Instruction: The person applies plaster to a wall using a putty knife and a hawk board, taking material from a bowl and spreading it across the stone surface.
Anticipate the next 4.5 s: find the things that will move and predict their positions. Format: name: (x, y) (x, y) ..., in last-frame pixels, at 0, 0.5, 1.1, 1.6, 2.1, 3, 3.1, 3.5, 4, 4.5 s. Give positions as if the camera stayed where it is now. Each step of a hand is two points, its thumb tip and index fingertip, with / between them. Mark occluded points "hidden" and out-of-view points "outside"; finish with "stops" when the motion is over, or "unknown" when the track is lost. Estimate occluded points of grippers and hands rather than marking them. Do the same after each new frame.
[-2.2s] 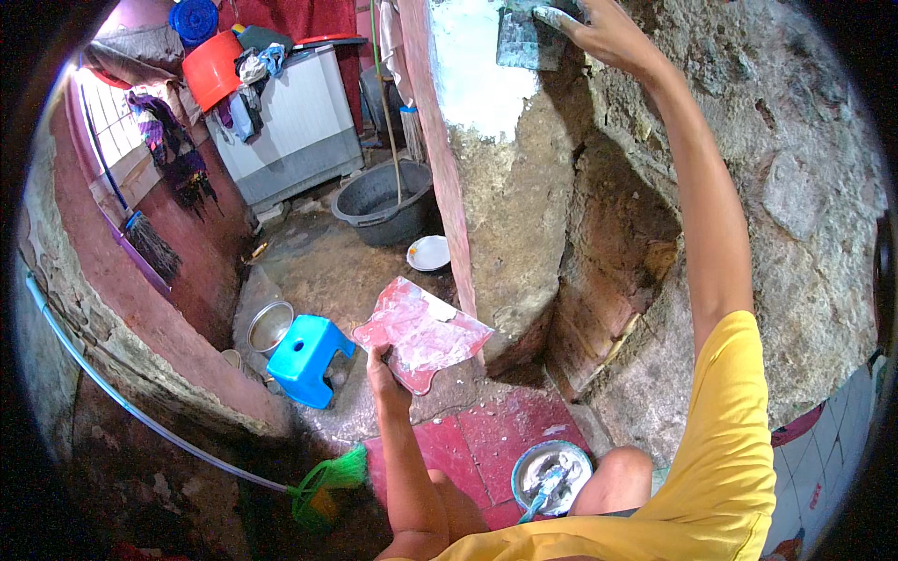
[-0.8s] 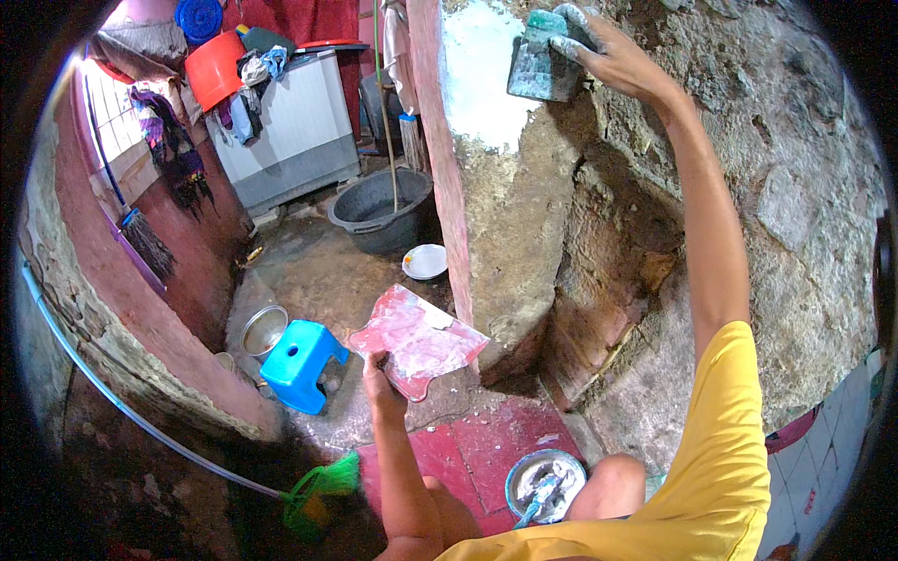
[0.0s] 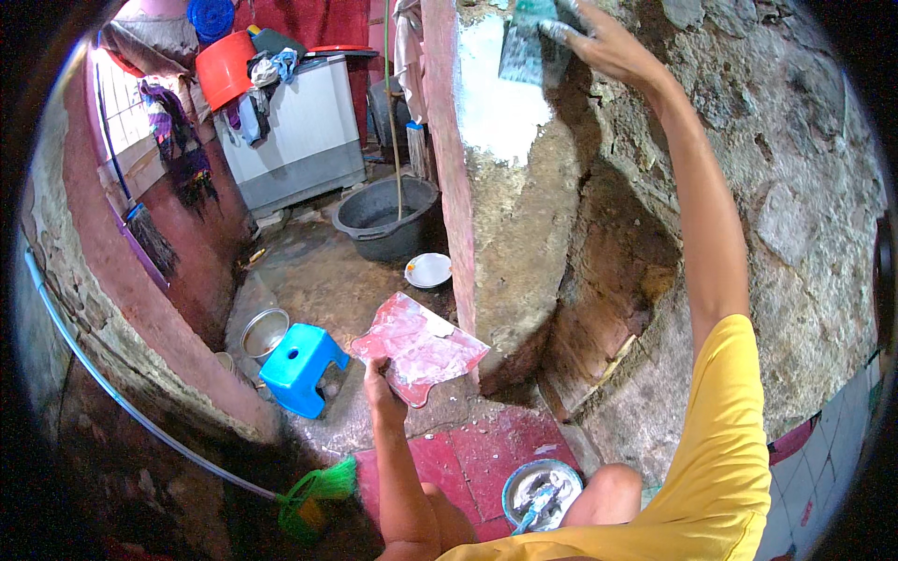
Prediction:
putty knife with green handle: (530, 46) (506, 38) (500, 34) (503, 36) (508, 38) (508, 43) (510, 41) (502, 42) (522, 102) (512, 109)
right hand: (553, 21)/outside (530, 12)/outside (523, 3)/outside (527, 5)/outside (530, 9)/outside (527, 11)/outside (527, 8)/outside (524, 8)/outside (549, 79)/(544, 43) (537, 93)/(540, 54)

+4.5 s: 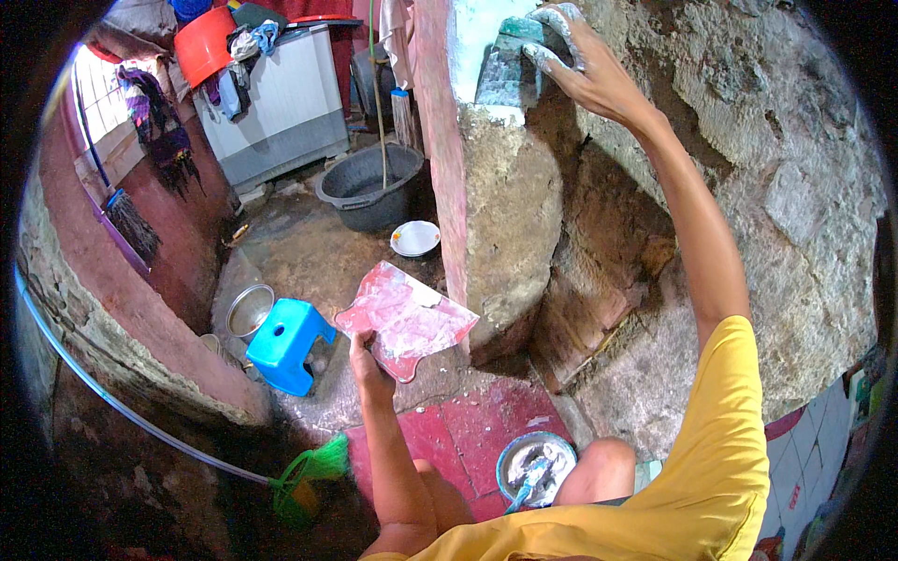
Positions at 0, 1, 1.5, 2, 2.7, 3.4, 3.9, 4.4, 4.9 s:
putty knife with green handle: (509, 67) (488, 22) (522, 58) (525, 39) (514, 25) outside (540, 123) (529, 286) (515, 329)
pink plaster-smeared hawk board: (403, 318) (400, 321) (400, 321) (400, 322) (403, 318) (406, 316) (420, 317) (438, 382) (443, 412)
left hand: (364, 330)/(376, 321) (362, 331)/(373, 325) (364, 329)/(375, 321) (365, 330)/(374, 325) (365, 329)/(375, 325) (365, 330)/(375, 324) (370, 319)/(385, 311) (387, 342)/(405, 347) (410, 367)/(425, 370)
right hand: (537, 52)/(541, 13) outside (558, 38)/(559, 2) (555, 20)/outside (538, 16)/outside outside outside (543, 273)/(528, 244) (525, 317)/(514, 297)

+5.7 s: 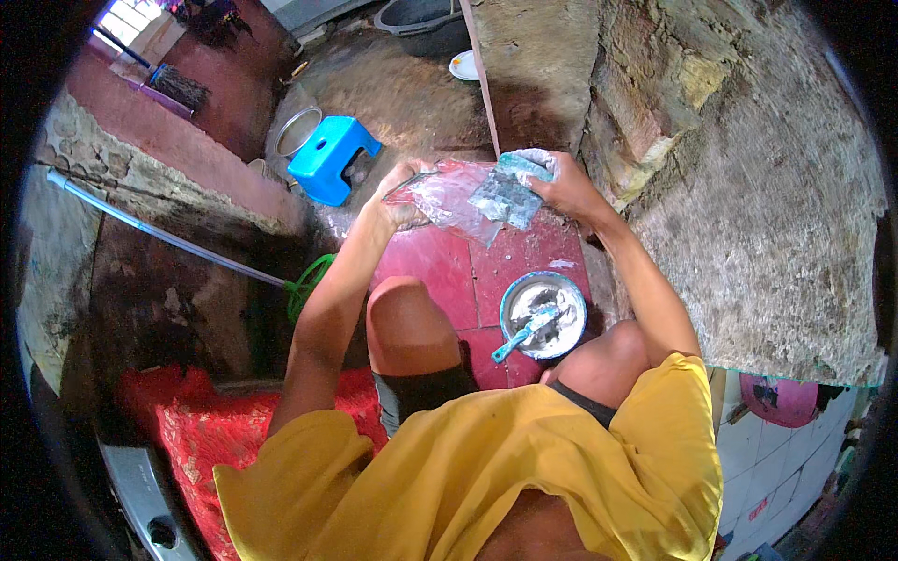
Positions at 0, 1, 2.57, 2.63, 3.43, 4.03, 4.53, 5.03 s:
putty knife with green handle: (511, 192) (523, 156) outside outside outside outside outside outside
pink plaster-smeared hawk board: (449, 198) (437, 200) (445, 146) (447, 146) (441, 145) (446, 146) (457, 148) (470, 145)
left hand: (432, 166)/(446, 166) (409, 157)/(427, 162) (401, 152)/(421, 140) (400, 154)/(421, 142) (400, 151)/(417, 139) (406, 150)/(422, 141) (411, 150)/(430, 140) (427, 142)/(450, 132)
right hand: (524, 177)/(513, 157) (540, 152)/(529, 132) outside outside outside outside outside (599, 22)/(619, 2)

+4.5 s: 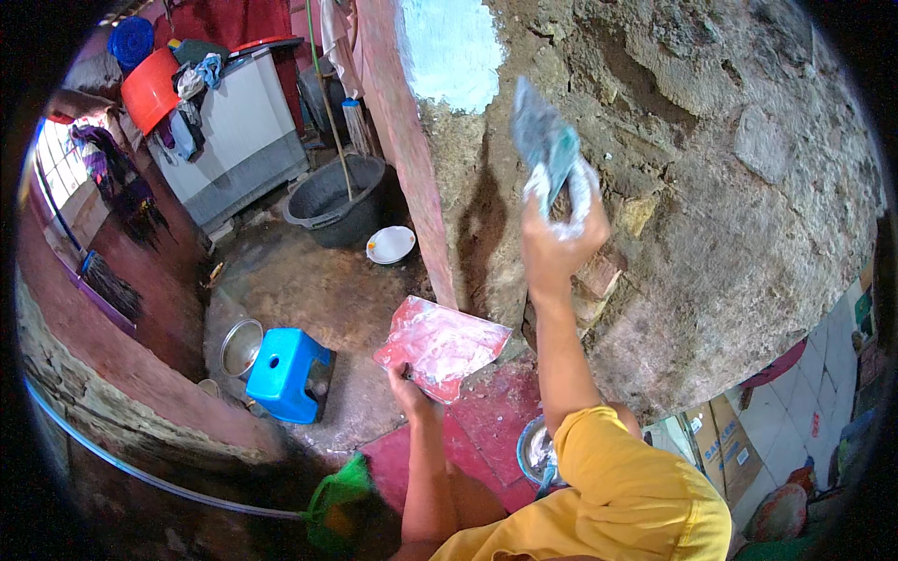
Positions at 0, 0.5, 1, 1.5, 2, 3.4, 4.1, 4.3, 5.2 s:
putty knife with green handle: (543, 136) (539, 174) (534, 321) (538, 320) (557, 65) (503, 72) (482, 48) (496, 25) (461, 61)
pink plaster-smeared hawk board: (439, 346) (458, 342) (466, 361) (435, 352) (449, 350) (467, 349) stops
left hand: (399, 361)/(409, 345) (420, 353)/(433, 335) (421, 375)/(434, 355) (411, 376)/(419, 352) (417, 371)/(425, 349) (430, 367)/(440, 344) stops
right hand: (547, 175)/(567, 154) (564, 206)/(572, 179) (565, 326)/(553, 317) (566, 330)/(552, 313) (584, 57)/(584, 23) (530, 61)/(521, 27) (509, 27)/outside (522, 16)/outside (487, 47)/(479, 4)

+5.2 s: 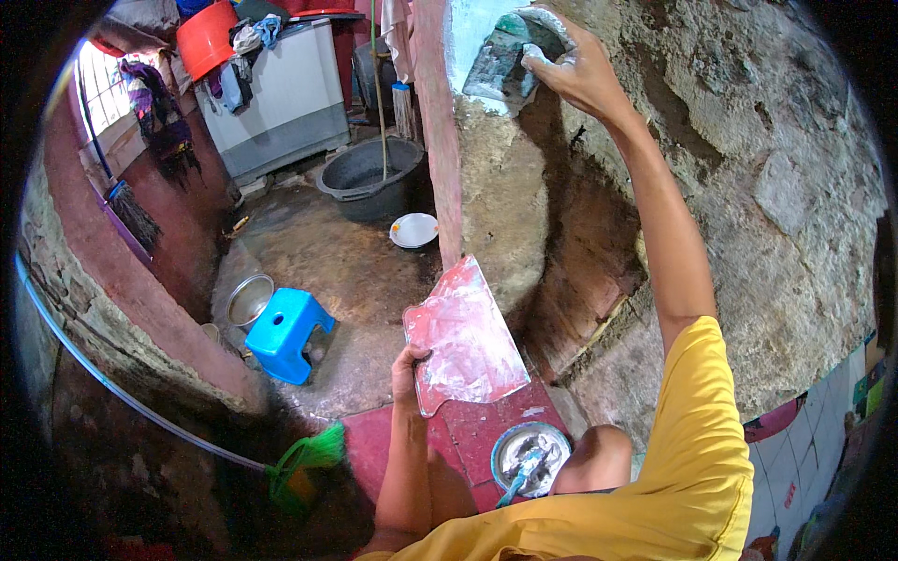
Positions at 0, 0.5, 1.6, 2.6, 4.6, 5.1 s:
putty knife with green handle: (501, 65) (499, 60) outside (449, 71) (455, 3) outside
right hand: (528, 55)/(526, 13) (530, 51)/(523, 10) outside (426, 30)/(420, 19) outside outside

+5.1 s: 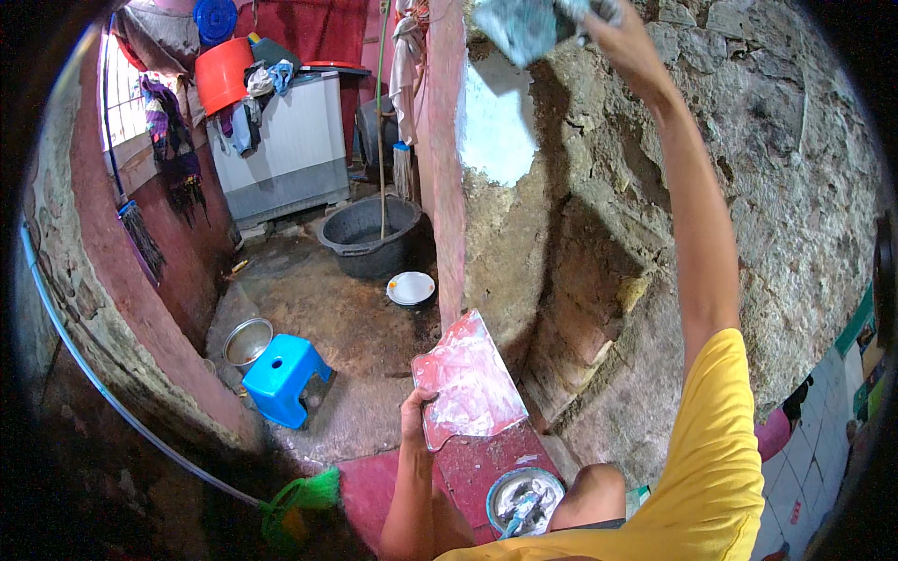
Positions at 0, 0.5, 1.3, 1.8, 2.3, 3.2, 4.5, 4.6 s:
putty knife with green handle: (522, 25) (502, 74) (500, 63) (491, 60) (494, 42) (507, 40) (484, 39) (486, 23)
right hand: outside (537, 60)/(531, 37) (524, 34)/(511, 5) (504, 26)/(494, 4) (522, 7)/outside (540, 16)/outside outside outside

